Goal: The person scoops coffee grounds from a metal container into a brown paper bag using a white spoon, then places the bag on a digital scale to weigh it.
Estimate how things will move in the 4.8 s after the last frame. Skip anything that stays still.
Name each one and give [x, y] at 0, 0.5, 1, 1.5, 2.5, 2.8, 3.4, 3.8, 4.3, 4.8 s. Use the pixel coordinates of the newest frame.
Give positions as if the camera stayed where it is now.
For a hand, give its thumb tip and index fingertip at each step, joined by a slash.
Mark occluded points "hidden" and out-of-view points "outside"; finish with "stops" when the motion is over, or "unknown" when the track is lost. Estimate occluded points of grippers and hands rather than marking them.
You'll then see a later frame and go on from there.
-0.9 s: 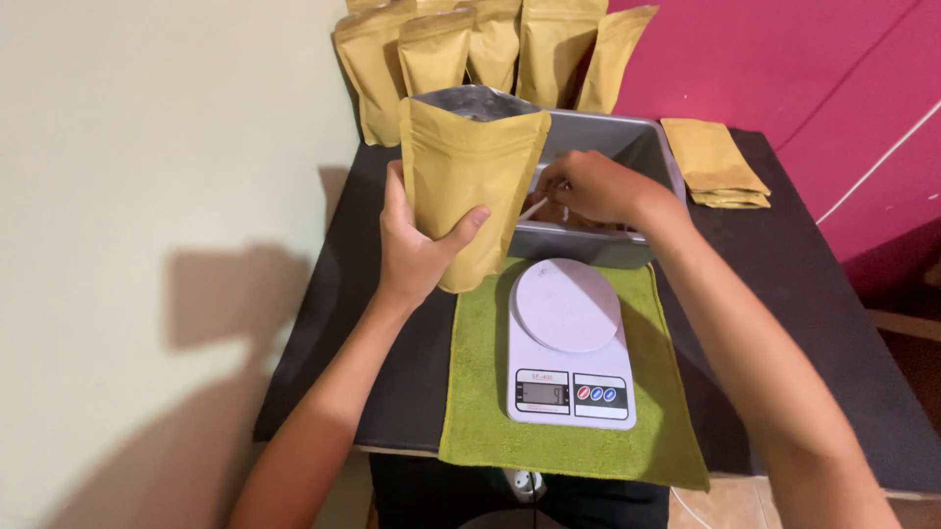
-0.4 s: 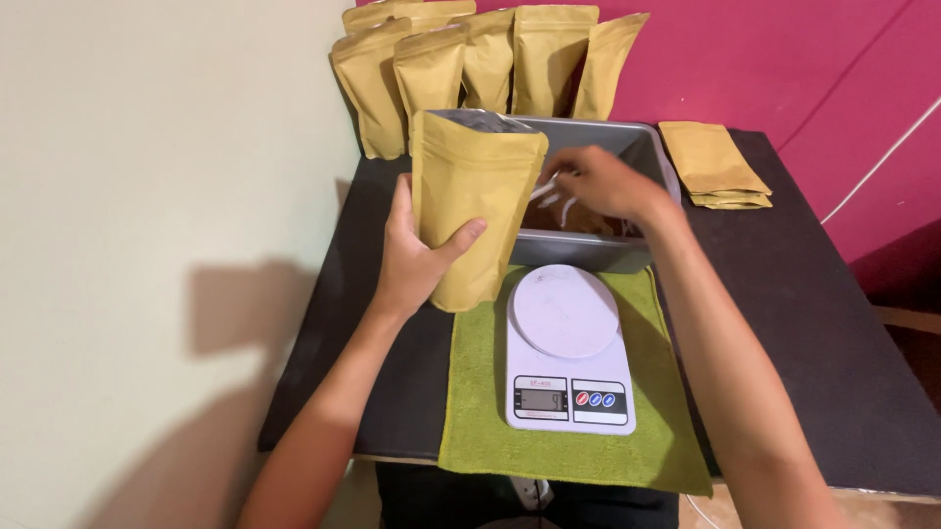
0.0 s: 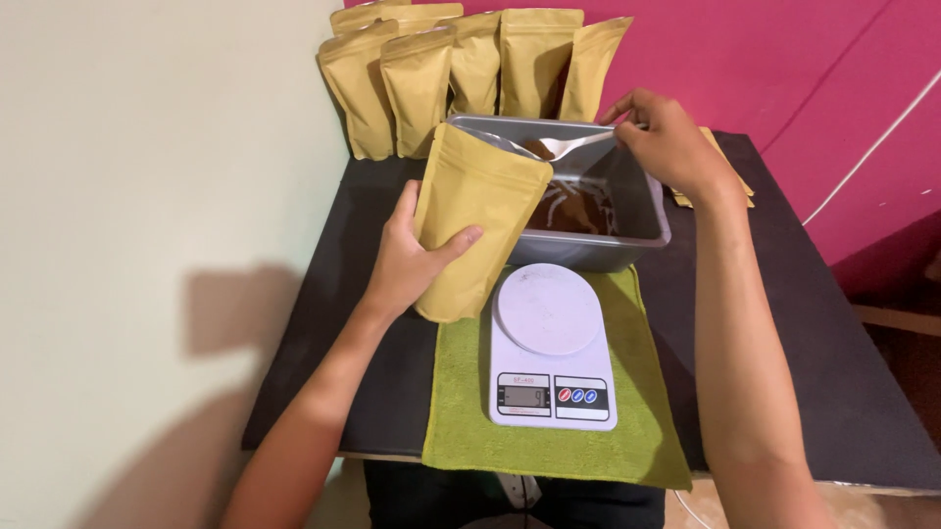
open brown paper pouch: [478, 220] [483, 229] [461, 203] [568, 218] [579, 244] [579, 244] [579, 244] [579, 244] [579, 238] [478, 237]
white plastic spoon: [570, 144] [564, 126] [544, 90] [593, 147] [660, 223] [661, 224] [687, 163] [650, 151] [615, 159] [526, 169]
left hand: [479, 230]/[452, 196] [487, 231]/[459, 214] [460, 210]/[429, 183] [569, 245]/[520, 196] [445, 207]/[438, 206] [443, 205]/[439, 208] [447, 215]/[443, 212] [509, 269]/[504, 248] [512, 254]/[516, 244] [425, 230]/[414, 236]
right hand: [629, 128]/[605, 129] [625, 110]/[598, 120] [617, 80]/[596, 80] [611, 165]/[621, 159] [652, 232]/[657, 228] [653, 232]/[657, 230] [756, 158]/[742, 157] [716, 100]/[705, 114] [627, 149]/[623, 145] [544, 164]/[517, 156]

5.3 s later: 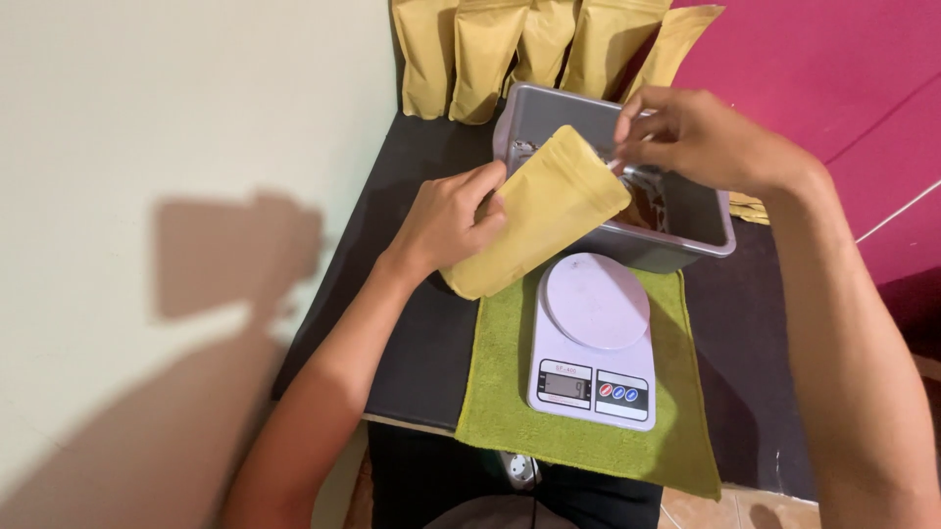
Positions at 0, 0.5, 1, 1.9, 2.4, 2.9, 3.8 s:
open brown paper pouch: [538, 212] [533, 212] [528, 215] [525, 211] [533, 209] [629, 244] [619, 242]
white plastic spoon: [615, 162] [655, 136] [609, 134] [679, 89] [659, 141] hidden hidden
left hand: [488, 204]/[481, 202] [477, 202]/[472, 201] [484, 201]/[475, 203] [470, 198]/[461, 200] [486, 196]/[479, 201] [583, 241]/[573, 240] [525, 196]/[528, 200]
right hand: [620, 154]/[620, 147] [721, 90]/[706, 94] [658, 107]/[639, 113] [762, 62]/[731, 79] [725, 145]/[709, 135] [728, 202]/[716, 194] [727, 203]/[717, 197]

